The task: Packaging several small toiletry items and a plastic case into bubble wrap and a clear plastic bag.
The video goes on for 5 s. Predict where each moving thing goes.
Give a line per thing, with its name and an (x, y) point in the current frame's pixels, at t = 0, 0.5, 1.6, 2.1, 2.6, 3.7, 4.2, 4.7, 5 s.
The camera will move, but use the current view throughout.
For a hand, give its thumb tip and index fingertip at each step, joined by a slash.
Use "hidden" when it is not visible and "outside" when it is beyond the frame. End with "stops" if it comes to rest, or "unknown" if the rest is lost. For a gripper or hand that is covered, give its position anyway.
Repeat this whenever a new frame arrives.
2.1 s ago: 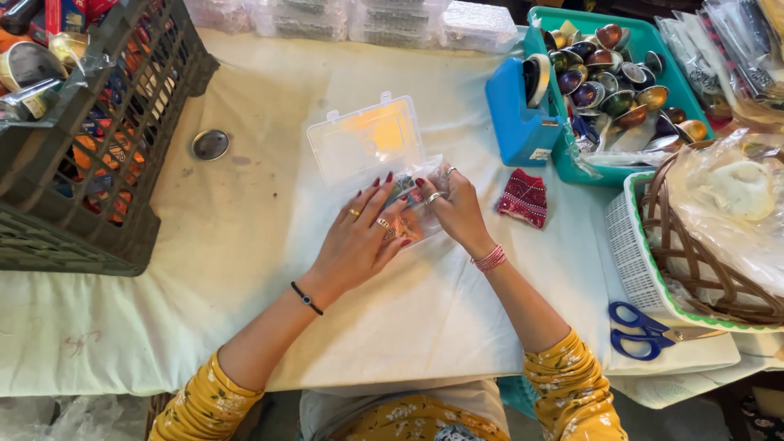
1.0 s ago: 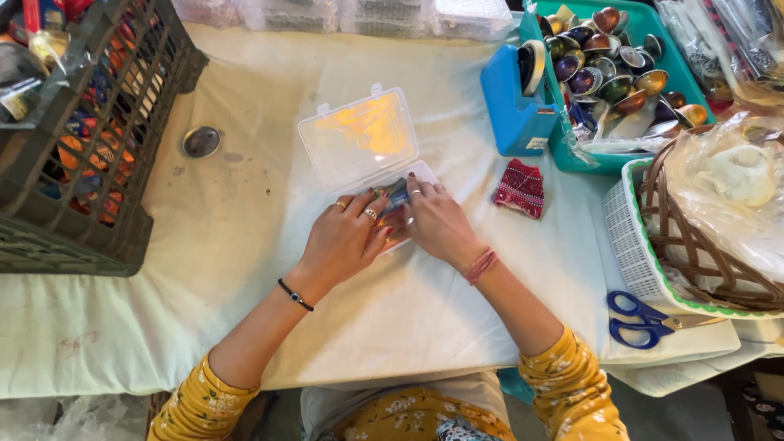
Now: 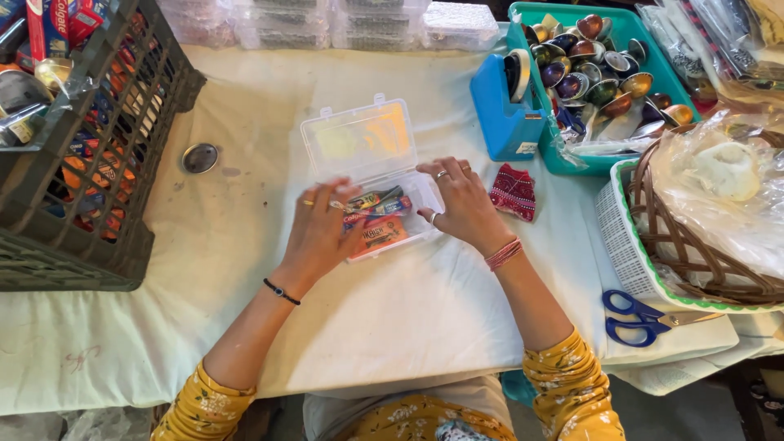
clear plastic hinged case with toiletries: (376, 203) (371, 200) (379, 208) (373, 211) (382, 192) (383, 170) (381, 172) (383, 164) (383, 164)
left hand: (363, 224)/(358, 190) (338, 201)/(303, 164) (318, 195)/(345, 194) (346, 203)/(320, 191) (355, 212)/(325, 171) (361, 234)/(327, 177) (89, 359)/(103, 351) (105, 435)/(97, 427) (38, 418)/(42, 417)
right hand: (422, 212)/(423, 178) (412, 202)/(412, 193) (441, 165)/(425, 162) (425, 193)/(415, 173) (431, 186)/(432, 163) (390, 204)/(391, 164) stops

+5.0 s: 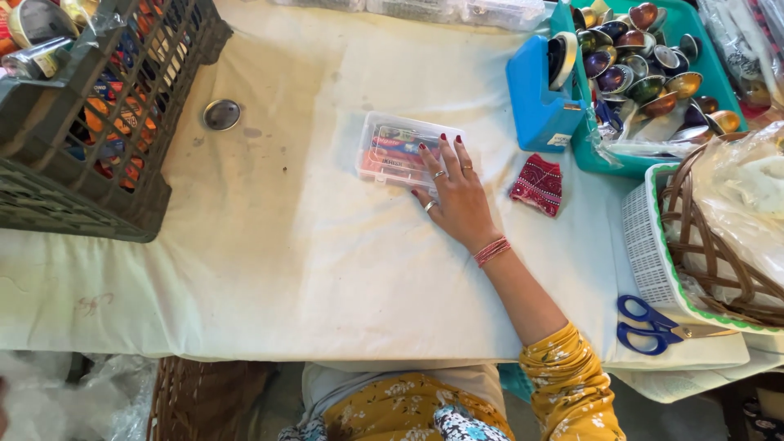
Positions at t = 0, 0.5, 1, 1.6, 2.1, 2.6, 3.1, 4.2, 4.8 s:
bubble wrap sheet: hidden (312, 204) (375, 218) (377, 242) (381, 243) (391, 239) (396, 232) (384, 229) (384, 227)
left hand: (51, 363)/(55, 362) (295, 152)/(317, 168) (384, 173)/(390, 175) (400, 200)/(393, 204) (396, 190)/(378, 201) (402, 196)/(390, 205) (406, 206)/(390, 187) (373, 161)/(372, 160) (350, 147)/(351, 151)
right hand: (417, 189)/(424, 148) (425, 190)/(426, 148) (421, 201)/(422, 177) (434, 198)/(433, 166) (430, 195)/(425, 189) (446, 176)/(441, 176) (512, 145)/(500, 145) (475, 159)/(465, 148) (471, 159)/(458, 153)

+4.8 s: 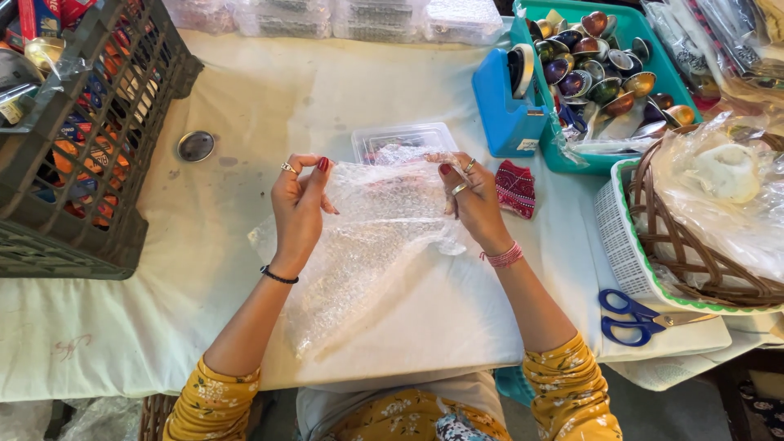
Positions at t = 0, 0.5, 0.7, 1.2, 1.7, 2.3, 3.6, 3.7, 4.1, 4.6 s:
bubble wrap sheet: (364, 239) (355, 231) (355, 231) (343, 223) (386, 193) (392, 167) (362, 168) (361, 169) (353, 172) (354, 190)
left hand: (324, 163)/(325, 167) (291, 148)/(294, 154) (288, 147)/(292, 153) (253, 145)/(260, 150) (250, 137)/(273, 149) (322, 193)/(327, 194) (261, 149)/(265, 148) (262, 154)/(265, 152) (256, 188)/(245, 190) (348, 185)/(323, 144)
right hand: (443, 166)/(429, 161) (443, 166)/(427, 161) (440, 167)/(424, 163) (415, 209)/(417, 195) (481, 164)/(481, 153) (489, 161)/(493, 146) (476, 173)/(474, 153) (479, 171)/(477, 151) (460, 171)/(466, 166) (449, 180)/(453, 172)

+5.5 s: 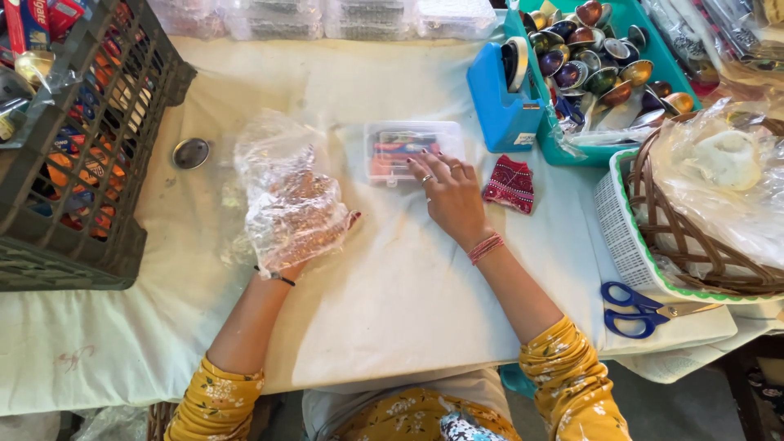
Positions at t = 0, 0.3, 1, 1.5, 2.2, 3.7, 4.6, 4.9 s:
clear plastic hinged case with toiletries: (414, 152) (435, 158) (426, 166) (469, 138) (406, 197) (414, 153) (392, 178) (378, 186)
bubble wrap sheet: (288, 196) (305, 194) (303, 188) (331, 203) (309, 196) (352, 247) (357, 232) (363, 229)
left hand: (353, 214)/(325, 168) (354, 214)/(339, 178) (366, 237)/(354, 179) (359, 206)/(335, 196) (389, 244)/(369, 185) (398, 242)/(359, 187) (375, 231)/(332, 193) (374, 233)/(339, 198)
right hand: (433, 188)/(410, 161) (426, 194)/(426, 165) (429, 194)/(430, 166) (476, 149)/(485, 127) (470, 181)/(450, 161) (470, 162)/(459, 147) (438, 169)/(434, 164) (434, 170)/(426, 165)

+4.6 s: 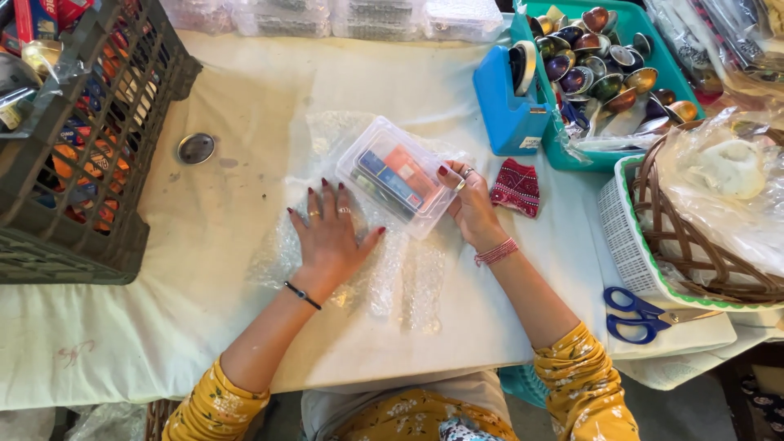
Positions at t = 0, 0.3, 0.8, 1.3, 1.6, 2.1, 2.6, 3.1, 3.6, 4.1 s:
clear plastic hinged case with toiletries: (398, 176) (385, 184) (392, 202) (385, 211) (380, 211) (382, 211) (384, 215) (420, 218) (395, 197) (391, 202)
bubble wrap sheet: (361, 230) (368, 227) (373, 231) (370, 229) (366, 226) (364, 228) (364, 230) (380, 229) stops
left hand: (380, 229)/(337, 189) (379, 231)/(345, 195) (298, 166)/(285, 161) (323, 183)/(311, 188) (295, 160)/(288, 168) (284, 163)/(275, 156) (264, 156)/(259, 148) (350, 209)/(342, 171) (358, 231)/(348, 182) (332, 214)/(333, 160)
right hand: (446, 170)/(442, 164) (441, 171)/(433, 165) (442, 171)/(426, 171) (417, 196)/(419, 169) (415, 197)/(416, 175) (414, 199)/(414, 175) (415, 200)/(413, 176) (453, 189)/(443, 172) (445, 176)/(447, 161) (428, 182)/(444, 172)

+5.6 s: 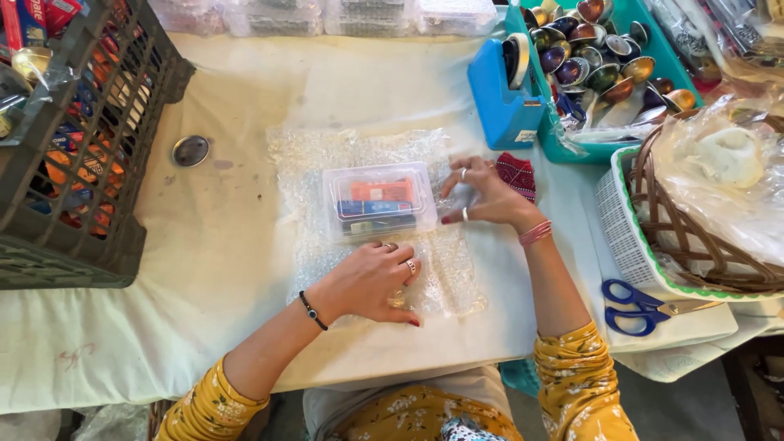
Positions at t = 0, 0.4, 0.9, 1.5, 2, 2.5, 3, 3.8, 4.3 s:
bubble wrap sheet: (376, 227) (383, 224) (388, 227) (377, 220) (365, 201) (364, 188) (365, 188) (363, 176) (365, 185)
left hand: (418, 328)/(399, 281) (409, 316)/(400, 284) (414, 317)/(403, 286) (411, 321)/(429, 276) (381, 263)/(391, 243) (330, 195)/(333, 174) (338, 186)/(327, 161) (392, 221)/(377, 173) (389, 210)/(375, 170)
right hand: (446, 221)/(446, 197) (458, 207)/(456, 197) (417, 241)/(406, 170) (408, 237)/(392, 185) (414, 246)/(397, 203) (441, 174)/(442, 167) (435, 175)/(437, 174) (399, 215)/(392, 181) (395, 217)/(392, 183)

